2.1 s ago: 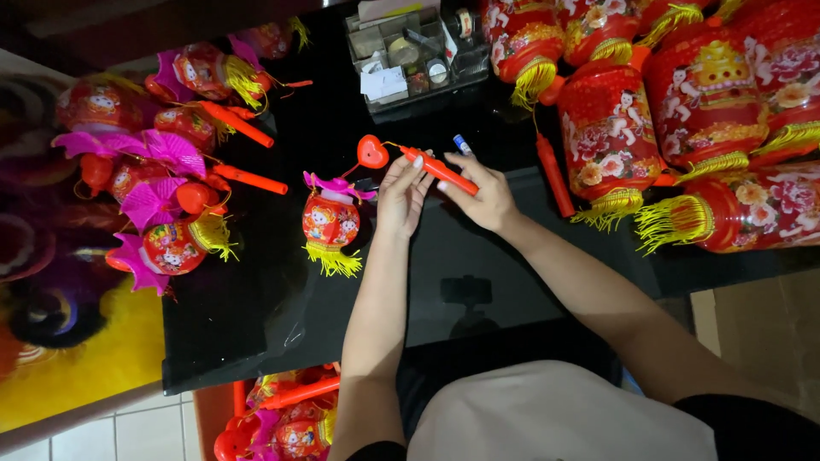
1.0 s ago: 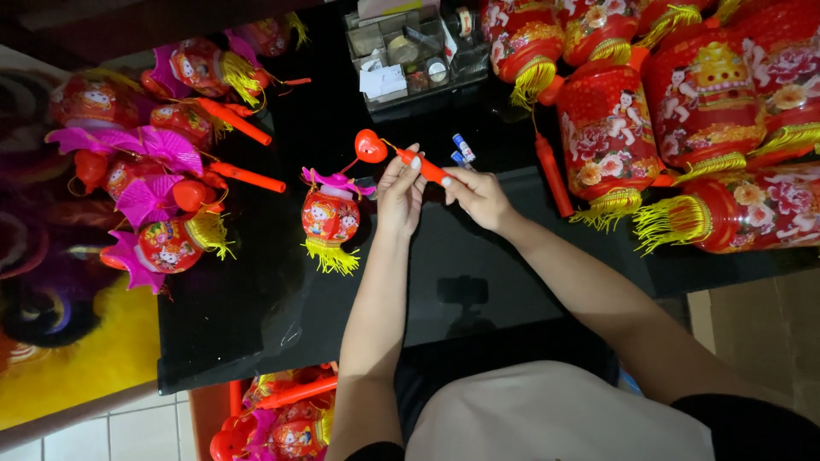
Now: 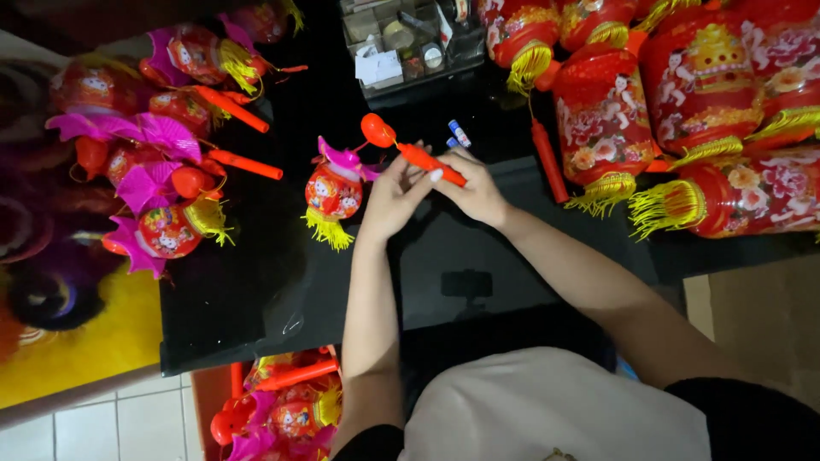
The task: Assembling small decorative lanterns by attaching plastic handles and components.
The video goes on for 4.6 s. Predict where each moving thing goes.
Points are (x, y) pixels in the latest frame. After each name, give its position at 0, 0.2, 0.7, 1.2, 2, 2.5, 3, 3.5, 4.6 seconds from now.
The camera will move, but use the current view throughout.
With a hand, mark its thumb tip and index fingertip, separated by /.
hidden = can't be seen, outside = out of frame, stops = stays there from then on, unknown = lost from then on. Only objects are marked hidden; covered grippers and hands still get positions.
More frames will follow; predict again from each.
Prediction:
small red lantern with pink top and handle: (333, 192) (351, 193) (355, 307) (255, 458) (300, 403) (300, 403) (300, 403) hidden hidden
small red lantern with pink top and yellow tassel: (168, 229) (168, 229) hidden hidden hidden (170, 244) (68, 268) (354, 283) (446, 218)
left hand: (440, 175)/(430, 147) (388, 215)/(378, 197) (377, 325)/(315, 290) (262, 450)/outside (240, 341)/(184, 340) (198, 221)/(194, 209) (135, 212)/(53, 249) (377, 279)/(250, 264) (429, 216)/(442, 191)
right hand: (431, 178)/(430, 166) (434, 194)/(431, 174) (384, 246)/(354, 242) (283, 404)/(274, 405) (349, 265)/(343, 259) (412, 195)/(402, 185) (402, 202)/(397, 182) (449, 295)/(441, 211) (461, 182)/(453, 182)

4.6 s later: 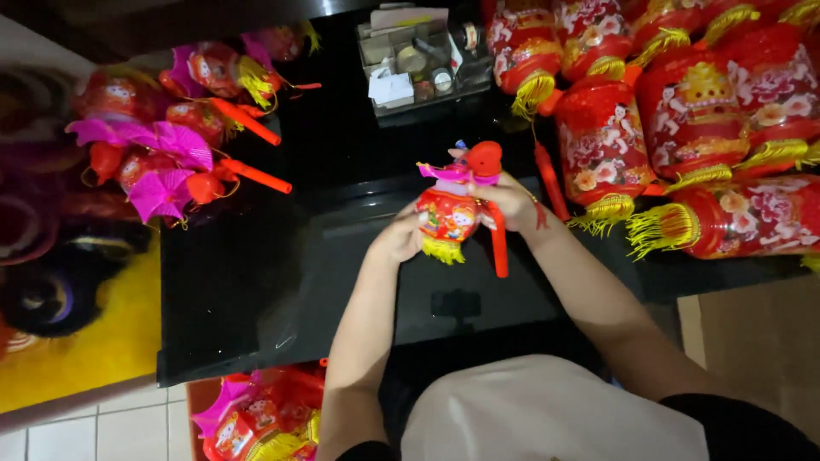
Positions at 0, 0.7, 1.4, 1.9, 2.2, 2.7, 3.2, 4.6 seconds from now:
small red lantern with pink top and yellow tassel: (448, 213) (419, 200) (422, 214) (417, 211) (418, 209) (420, 207) (423, 209) (431, 214)
red plastic handle tube: (498, 241) (478, 164) (485, 201) (485, 199) (486, 195) stops
left hand: (429, 217)/(442, 193) (399, 213)/(410, 184) (392, 206)/(410, 183) (395, 208)/(413, 184) (396, 205)/(415, 181) (406, 208)/(416, 181) (409, 213)/(412, 183) (418, 222)/(427, 187)
right hand: (463, 180)/(456, 180) (477, 179)/(478, 153) (481, 177)/(467, 174) (480, 184)/(465, 177) (477, 182)/(465, 161) (481, 182)/(465, 168) (482, 181)/(470, 176) (485, 177)/(476, 183)

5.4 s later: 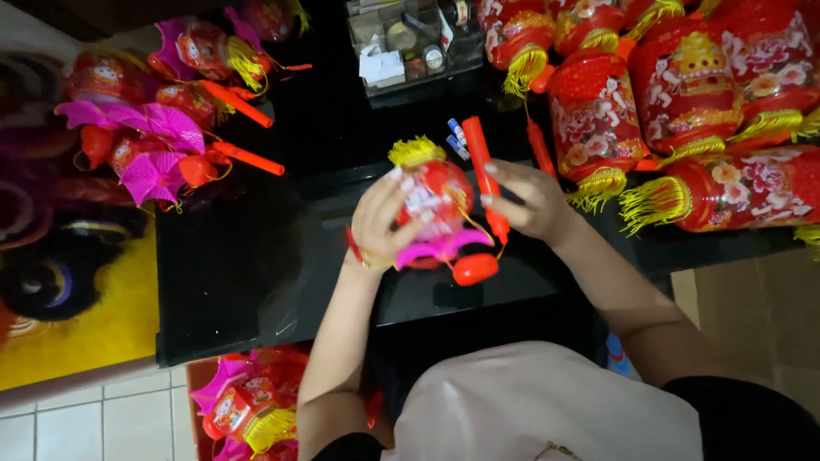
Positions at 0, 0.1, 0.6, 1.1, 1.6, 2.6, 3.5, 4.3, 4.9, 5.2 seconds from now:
small red lantern with pink top and yellow tassel: (433, 202) (442, 210) (419, 210) (375, 199) (322, 185) stops
red plastic handle tube: (483, 166) (488, 178) (483, 190) (478, 178) (475, 177) (455, 162) (461, 159) stops
left hand: (431, 213)/(436, 215) (448, 237)/(452, 241) (431, 226)/(422, 198) (387, 224)/(384, 199) (461, 169)/(466, 143) (425, 156)/(427, 142) stops
right hand: (487, 198)/(481, 200) (493, 204)/(484, 217) (477, 186)/(462, 175) (471, 167)/(458, 161) (473, 174)/(461, 172) (472, 162)/(486, 186) (471, 167)/(473, 146) (469, 168)/(472, 169) (468, 170)/(467, 166) (464, 176)/(466, 155)

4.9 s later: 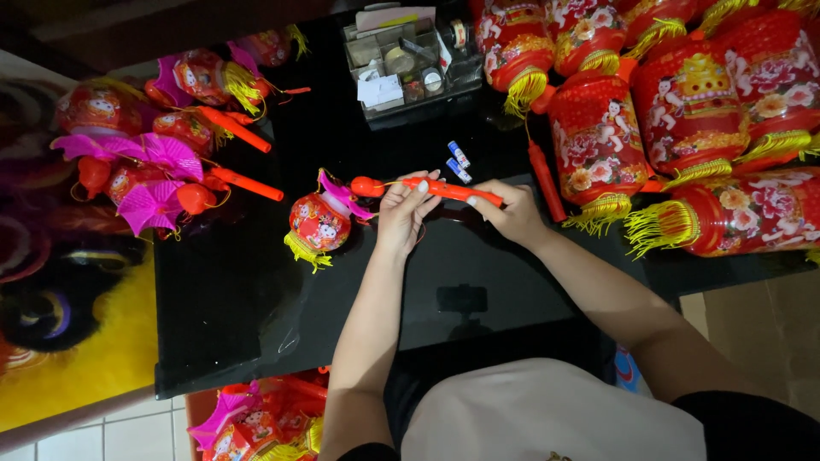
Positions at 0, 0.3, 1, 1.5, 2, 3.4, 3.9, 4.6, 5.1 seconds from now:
small red lantern with pink top and yellow tassel: (320, 223) (320, 223) (312, 227) (316, 224) (320, 217) (325, 215) (324, 216) (333, 211) (326, 210)
red plastic handle tube: (464, 193) (464, 193) (475, 183) (427, 204) (426, 212) (431, 215) (421, 213) (427, 222) (426, 215)
blue and white battery: (457, 154) (457, 154) (457, 154) (457, 154) hidden (474, 164) (470, 170) (457, 181) (447, 174)
left hand: (425, 184)/(425, 172) (426, 184)/(425, 172) (413, 179)/(417, 179) (415, 178)/(416, 180) (413, 178)/(437, 184) (436, 187)/(436, 186) (428, 185)/(427, 187) (447, 195)/(443, 197) (434, 186)/(431, 189)
right hand: (470, 199)/(469, 196) (466, 206)/(468, 185) (477, 191)/(482, 182) (443, 209)/(444, 185) (439, 161)/(443, 148) (449, 165)/(441, 156) (454, 182)/(446, 174) (456, 190)/(437, 179) (440, 179)/(430, 151)

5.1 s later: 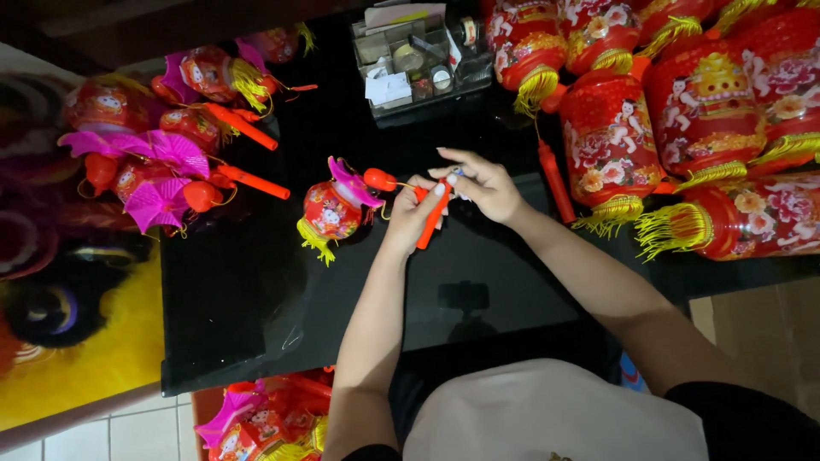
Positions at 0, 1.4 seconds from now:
blue and white battery: (455, 174) (421, 168)
left hand: (442, 186)/(439, 189) (418, 178)/(419, 181)
right hand: (448, 179)/(438, 151) (426, 216)/(429, 175)

